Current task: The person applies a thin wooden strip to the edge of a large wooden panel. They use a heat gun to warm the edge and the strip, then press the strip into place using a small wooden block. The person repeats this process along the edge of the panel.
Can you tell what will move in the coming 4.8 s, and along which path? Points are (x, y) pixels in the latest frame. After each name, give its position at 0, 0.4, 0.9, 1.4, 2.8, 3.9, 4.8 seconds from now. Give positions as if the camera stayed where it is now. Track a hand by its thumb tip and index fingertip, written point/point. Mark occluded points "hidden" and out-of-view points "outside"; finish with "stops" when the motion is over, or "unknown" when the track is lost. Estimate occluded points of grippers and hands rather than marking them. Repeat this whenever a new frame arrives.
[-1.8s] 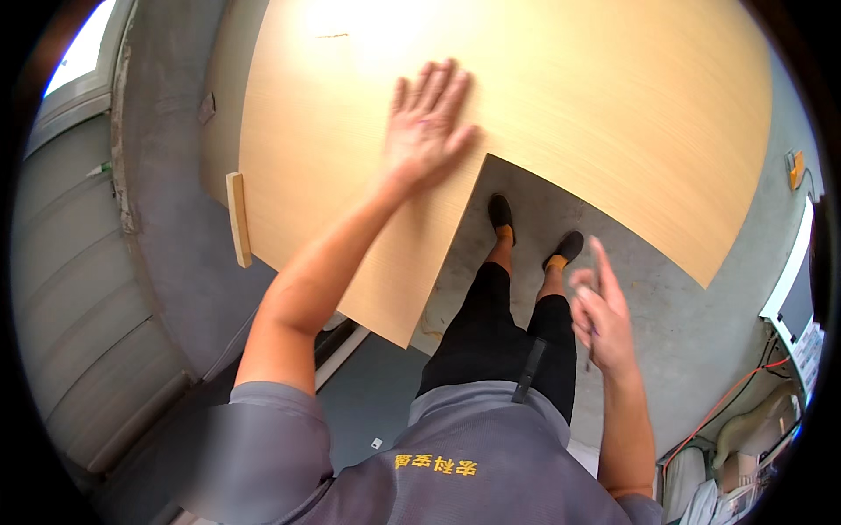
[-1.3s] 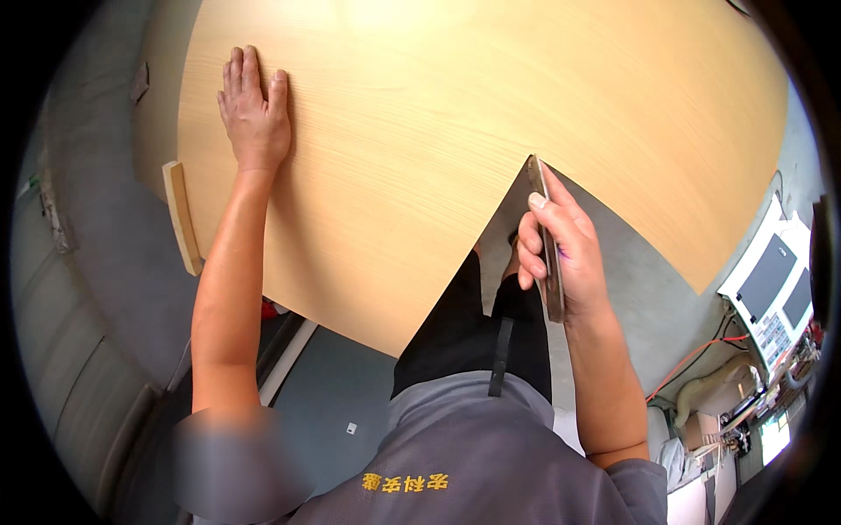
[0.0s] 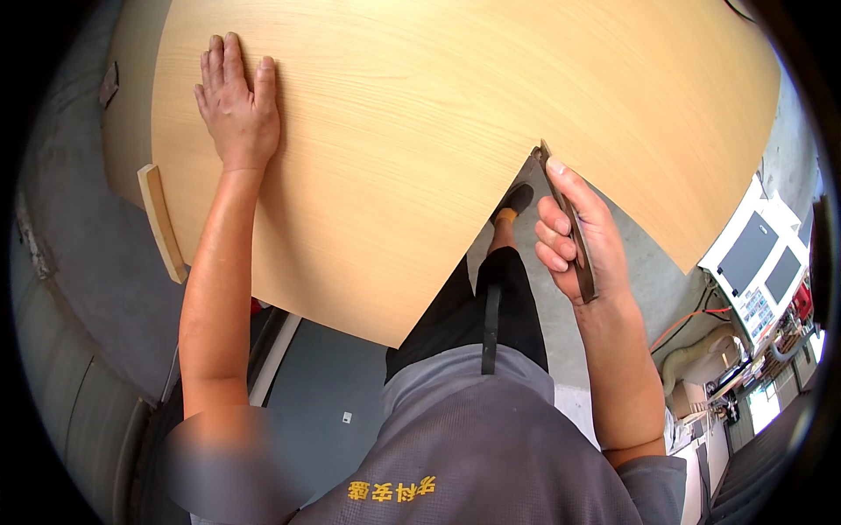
flat slotted metal scraper blade: (570, 226) (552, 248) (527, 289) (550, 248) (533, 233) (660, 317) (416, 340)
right hand: (558, 163)/(534, 164) (539, 186)/(525, 180) (491, 255)/(485, 237) (556, 208)/(532, 175) (525, 203)/(518, 159) (666, 303)/(659, 293) (413, 326)/(413, 303)

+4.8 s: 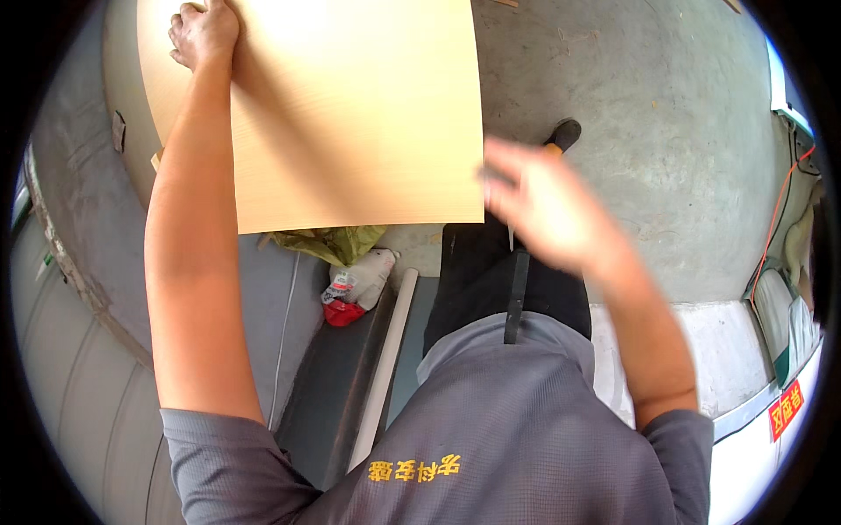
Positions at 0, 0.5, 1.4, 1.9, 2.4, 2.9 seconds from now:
flat slotted metal scraper blade: (506, 210) (673, 218) (702, 29) (720, 77) (711, 49) (702, 26)
left hand: outside/(196, 5) (483, 221)/(479, 169) (442, 128)/(438, 69) unknown
right hand: (491, 185)/(482, 159) (670, 182)/(664, 185) outside (700, 43)/(699, 57) (697, 35)/(698, 50) outside

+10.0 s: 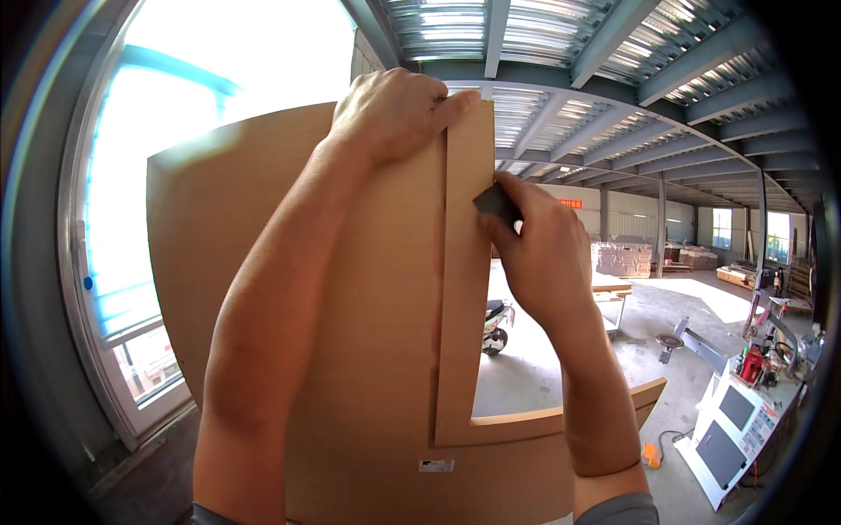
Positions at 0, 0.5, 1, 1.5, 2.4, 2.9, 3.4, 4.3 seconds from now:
large L-shaped wooden panel: (361, 367) (363, 368) (366, 368) (363, 383) (349, 426) (412, 473) (477, 509) outside
flat slotted metal scraper blade: (499, 206) (511, 147) (507, 116) (617, 298) (653, 431) (705, 429) hidden hidden
left hand: (472, 96)/(429, 118) (477, 93)/(432, 115) (470, 87)/(430, 117) (466, 102)/(429, 107) (397, 30)/(396, 48) outside outside unknown
right hand: (497, 216)/(501, 183) (501, 159)/(503, 134) (493, 117)/(499, 99) (725, 341)/(728, 325) (657, 409)/(656, 402) (699, 417)/(697, 407) (742, 482)/(743, 458) unknown

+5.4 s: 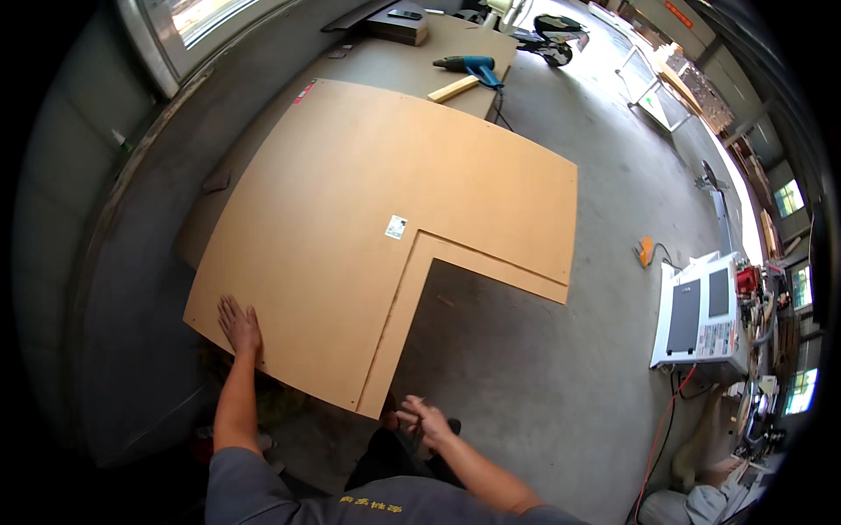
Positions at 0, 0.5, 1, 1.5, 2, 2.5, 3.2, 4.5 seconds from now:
large L-shaped wooden panel: (374, 203) (402, 200) (418, 204) (378, 195) (352, 200) stops
flat slotted metal scraper blade: (415, 428) (589, 367) (626, 269) (510, 166) (498, 165) stops
blue heat gun: (473, 66) (473, 66) (473, 66) (473, 66) (467, 66) (498, 79) (603, 186) (532, 395)
left hand: (249, 308)/(227, 298) (476, 341)/(467, 329) (489, 287)/(485, 287) (481, 292)/(462, 307) (524, 340)/(514, 350) (520, 345)/(514, 351) (582, 253)/(592, 229) (543, 412)/(545, 410)
right hand: (414, 400)/(409, 397) (610, 336)/(586, 336) (619, 256)/(614, 248) (500, 178)/(486, 175) (465, 86)/(482, 73) (507, 98)/(508, 102) (609, 208)/(595, 234) (433, 181)/(420, 156)

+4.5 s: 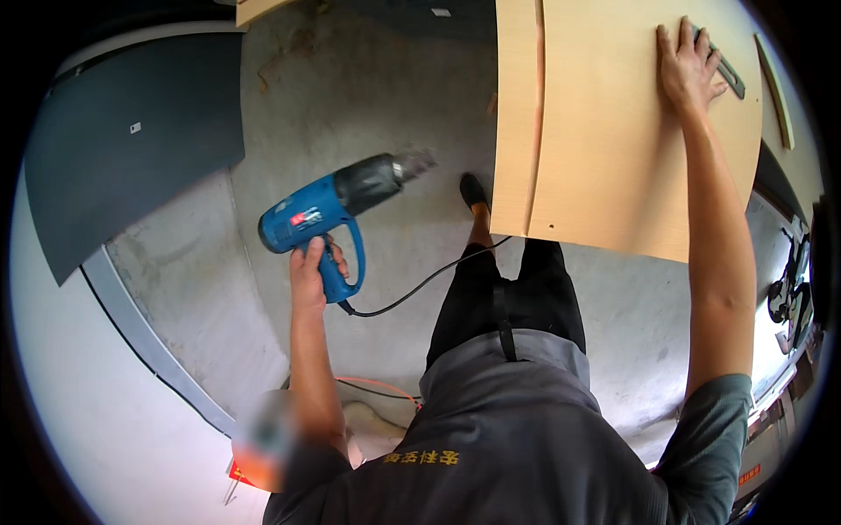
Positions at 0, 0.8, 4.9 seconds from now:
blue heat gun: (328, 210) (356, 209) (355, 231)
left hand: (316, 237)/(328, 241) (331, 235)/(341, 238) (337, 255)/(337, 244)
right hand: (658, 29)/(686, 16) (686, 40)/(716, 33) unknown

